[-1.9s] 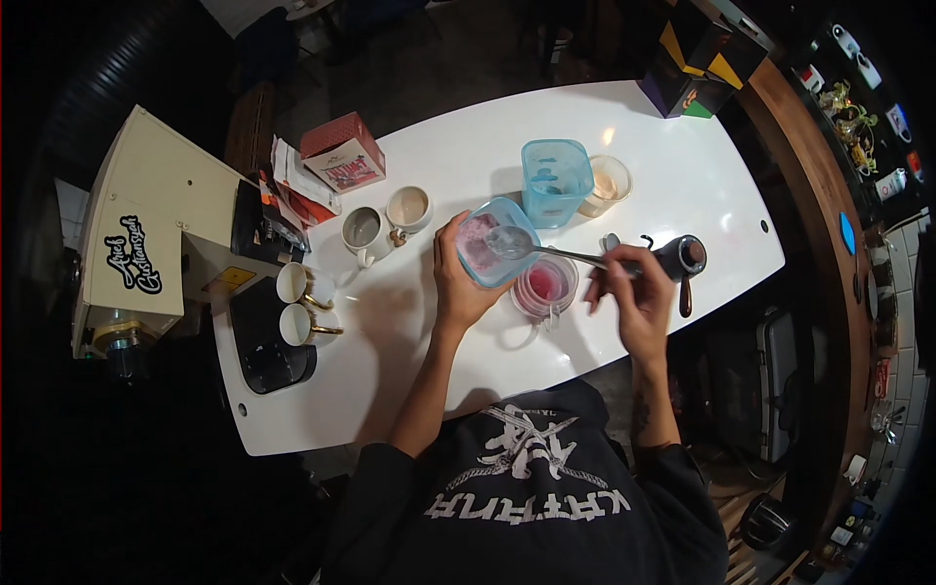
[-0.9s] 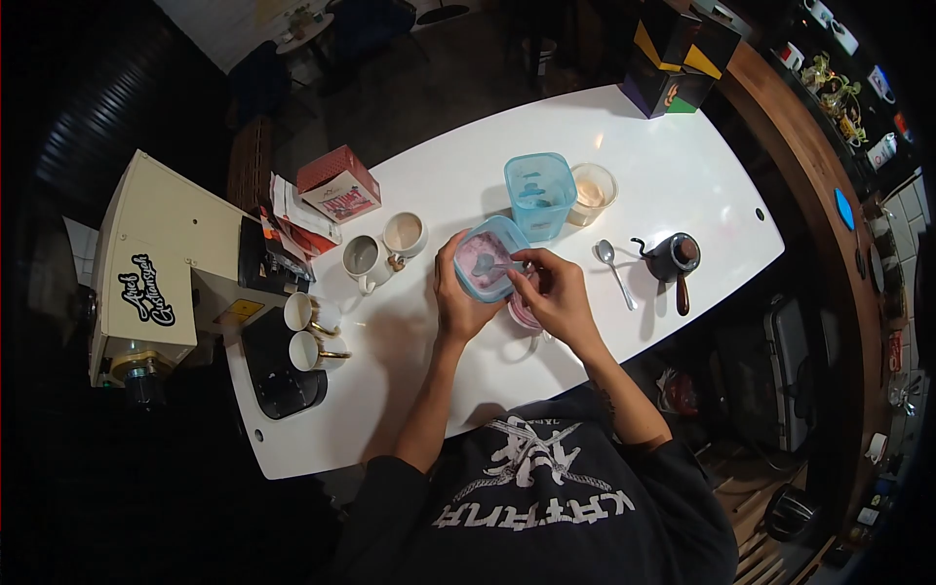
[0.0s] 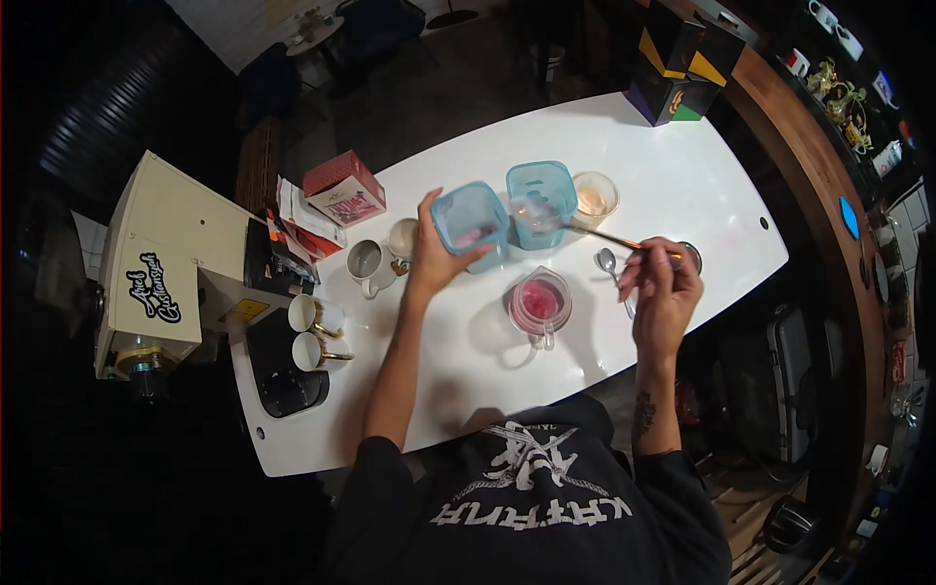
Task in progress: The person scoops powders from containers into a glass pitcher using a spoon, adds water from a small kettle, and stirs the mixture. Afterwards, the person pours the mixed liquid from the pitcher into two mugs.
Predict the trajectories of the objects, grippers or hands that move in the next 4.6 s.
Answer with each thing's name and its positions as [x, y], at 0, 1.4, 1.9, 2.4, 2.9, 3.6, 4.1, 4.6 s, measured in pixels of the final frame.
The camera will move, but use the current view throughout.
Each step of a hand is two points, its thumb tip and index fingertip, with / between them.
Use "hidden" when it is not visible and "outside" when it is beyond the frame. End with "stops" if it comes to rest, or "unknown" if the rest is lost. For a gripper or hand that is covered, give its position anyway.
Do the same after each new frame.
blue plastic container with pink powder: [471, 224] [459, 197] stops
blue plastic container with blue powder: [541, 202] [546, 226] stops
large metal spoon: [588, 231] [581, 240] [562, 231] [559, 228] [558, 229] [573, 235] [583, 242] [598, 242]
left hand: [486, 243]/[434, 185] [541, 258]/[537, 190] [553, 259]/[541, 192] [555, 261]/[543, 193] [555, 261]/[543, 195] [549, 262]/[538, 193] stops
right hand: [658, 247]/[642, 243] [599, 254]/[597, 249] [571, 240]/[571, 238] [567, 234]/[568, 234] [570, 233]/[567, 233] [594, 242]/[587, 236] [618, 254]/[607, 248] [650, 257]/[636, 249]

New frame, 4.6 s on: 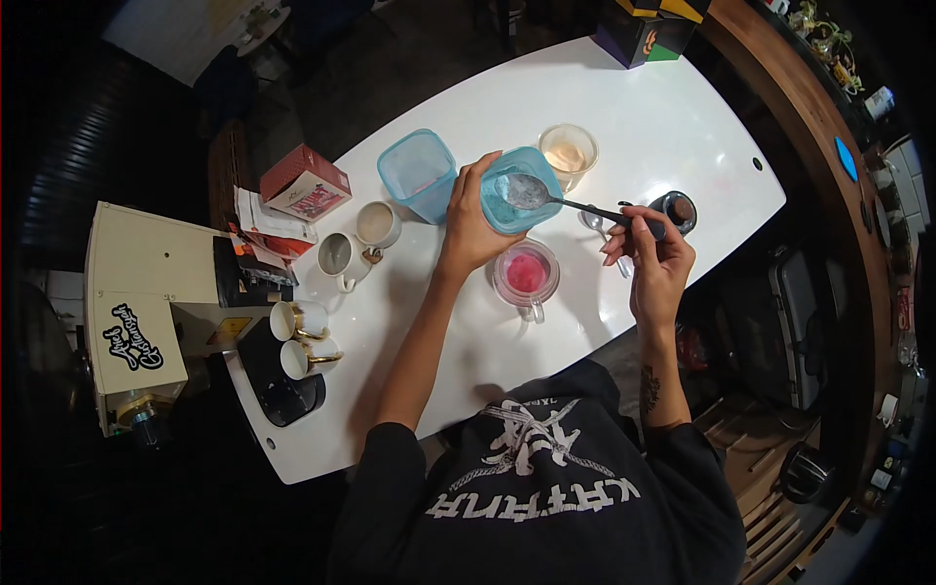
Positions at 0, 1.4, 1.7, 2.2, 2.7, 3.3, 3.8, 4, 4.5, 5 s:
large metal spoon: [578, 206] [564, 217] [563, 218] [609, 225] [588, 261] [606, 241] [576, 199] [553, 204] [546, 212] [539, 208]
right hand: [639, 218]/[622, 209] [618, 226]/[603, 219] [615, 227]/[600, 221] [680, 235]/[663, 226] [631, 276]/[621, 269] [659, 265]/[650, 253] [628, 209]/[615, 200] [596, 204]/[583, 200] [569, 212]/[565, 211] [548, 226]/[550, 218]

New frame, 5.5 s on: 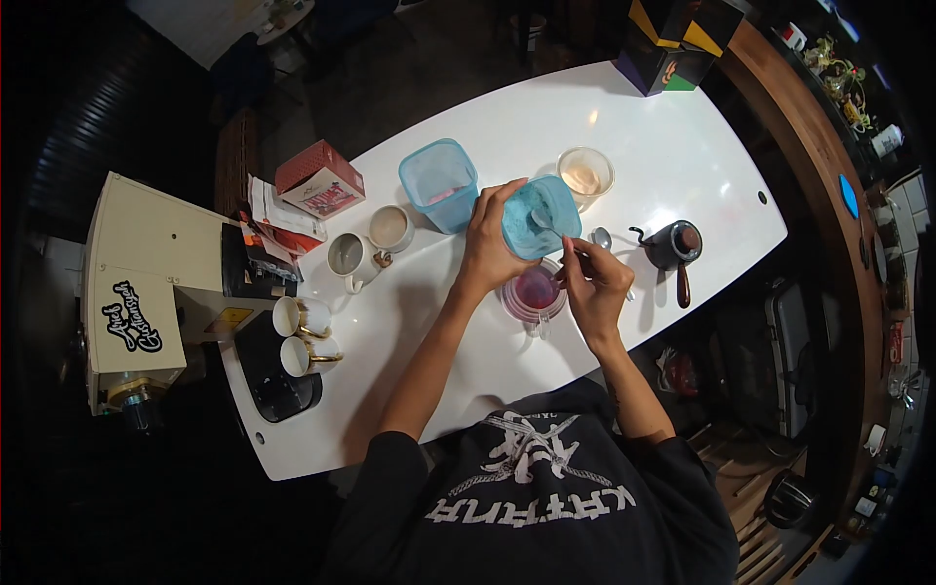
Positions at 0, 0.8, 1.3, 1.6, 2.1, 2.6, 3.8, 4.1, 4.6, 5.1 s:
blue plastic container with blue powder: [540, 216] [541, 215] [538, 213] [538, 212] [539, 212] [541, 209] [537, 204] [544, 207] [538, 187] [534, 177]
large metal spoon: [554, 230] [549, 217] [548, 209] [550, 210] [565, 222] [597, 239] [624, 277] [600, 233] [552, 204] [552, 179]
slim metal spoon: [605, 246] [605, 246] [605, 246] [605, 246] [605, 246] [605, 246] [605, 246] [605, 246] [605, 246] [626, 277]
left hand: [541, 249]/[524, 180] [539, 248]/[523, 179] [545, 246]/[520, 176] [546, 244]/[519, 175] [540, 244]/[518, 175] [544, 244]/[521, 173] [542, 241]/[516, 169] [547, 244]/[525, 172] [536, 227]/[515, 146] [536, 211]/[509, 132]
right hand: [561, 247]/[562, 243] [560, 236]/[561, 232] [557, 227]/[559, 223] [555, 230]/[558, 223] [581, 247]/[581, 238] [646, 262]/[638, 249] [673, 300]/[667, 292] [636, 242]/[629, 234] [625, 269]/[627, 258] [628, 296]/[632, 286]

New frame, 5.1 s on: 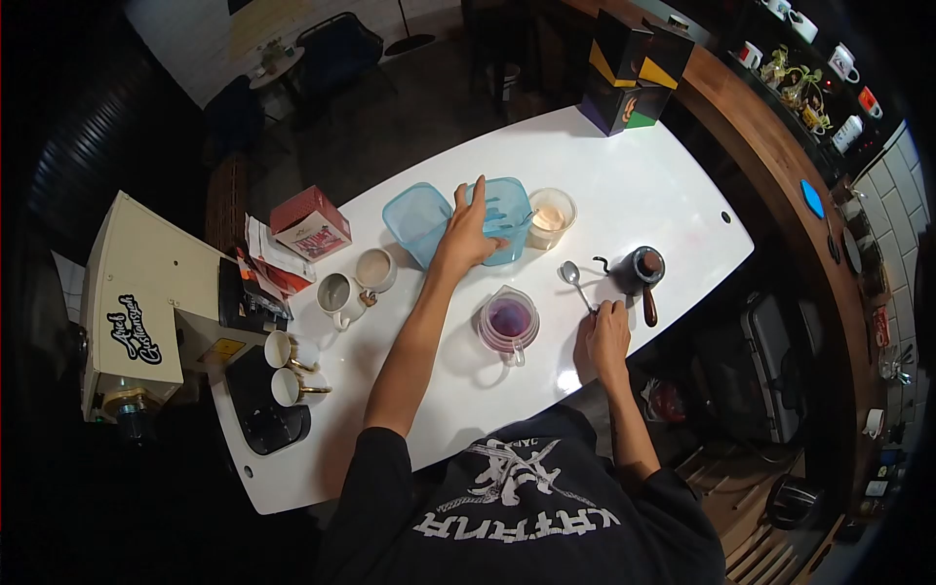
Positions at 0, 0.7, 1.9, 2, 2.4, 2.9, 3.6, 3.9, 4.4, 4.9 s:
slim metal spoon: [582, 292] [598, 297] [513, 288] [508, 286] [514, 294] [507, 307] [512, 299] stops
left hand: [506, 248]/[479, 178] [488, 293]/[478, 250] [526, 343]/[496, 289] [526, 343]/[496, 288] unknown
right hand: [598, 323]/[602, 313] [616, 314]/[618, 316] [531, 320]/[523, 305] [528, 318]/[521, 303] [526, 317]/[523, 306] [524, 319]/[517, 309] [524, 309]/[522, 304] stops

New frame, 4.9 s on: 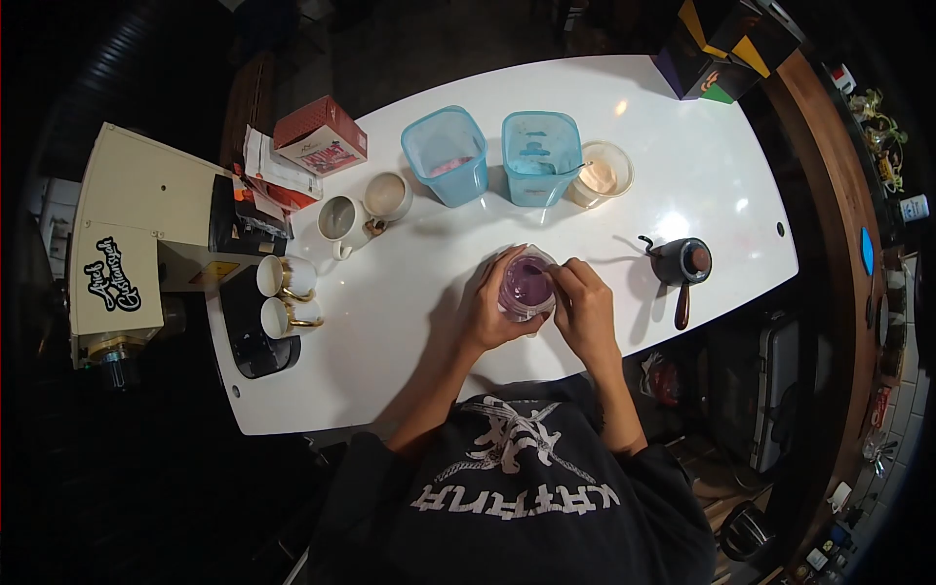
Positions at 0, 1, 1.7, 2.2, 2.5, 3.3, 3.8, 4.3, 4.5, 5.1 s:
small black gooseneck kettle: [680, 260] [680, 260] [682, 261] [675, 251] [645, 241] [584, 244] [586, 250] [676, 241] [688, 259] [667, 275]
right hand: [551, 286]/[552, 278] [555, 290]/[556, 287] [684, 295]/[704, 248] [675, 301]/[698, 247] [658, 307]/[652, 252] [612, 303]/[554, 304] [616, 309]/[558, 312] [681, 297]/[698, 252] [685, 302]/[722, 261] [665, 307]/[697, 275]

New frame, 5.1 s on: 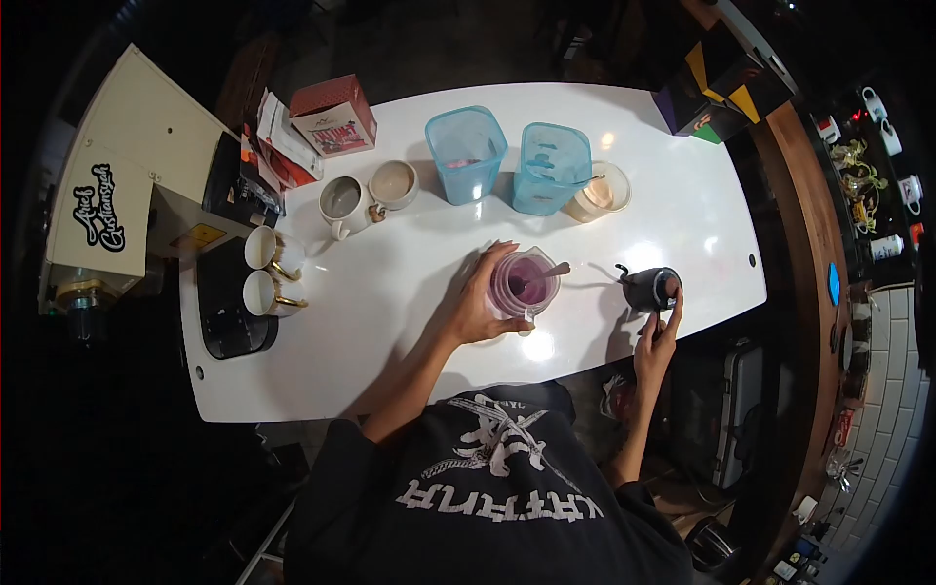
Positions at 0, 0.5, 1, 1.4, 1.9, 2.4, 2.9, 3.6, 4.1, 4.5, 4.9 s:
slim metal spoon: [546, 275] [546, 275] [541, 277] [544, 283] [535, 268] [537, 287] [544, 270] [601, 282] [606, 294] [678, 312] [667, 315]
left hand: [534, 327]/[514, 247] [509, 320]/[496, 263] [522, 323]/[504, 265] [522, 327]/[502, 265] [534, 328]/[510, 261] [537, 315]/[516, 253] [532, 311]/[516, 254] [531, 310]/[518, 254] [521, 311]/[511, 250] stops
right hand: [648, 318]/[679, 290] [579, 280]/[586, 261] [553, 265]/[565, 272] [559, 272]/[564, 272] [551, 266]/[548, 256] [543, 287]/[539, 281] [567, 278]/[558, 267] [640, 292]/[625, 286] [638, 307]/[624, 298] [703, 333]/[692, 326] [685, 333]/[677, 325]

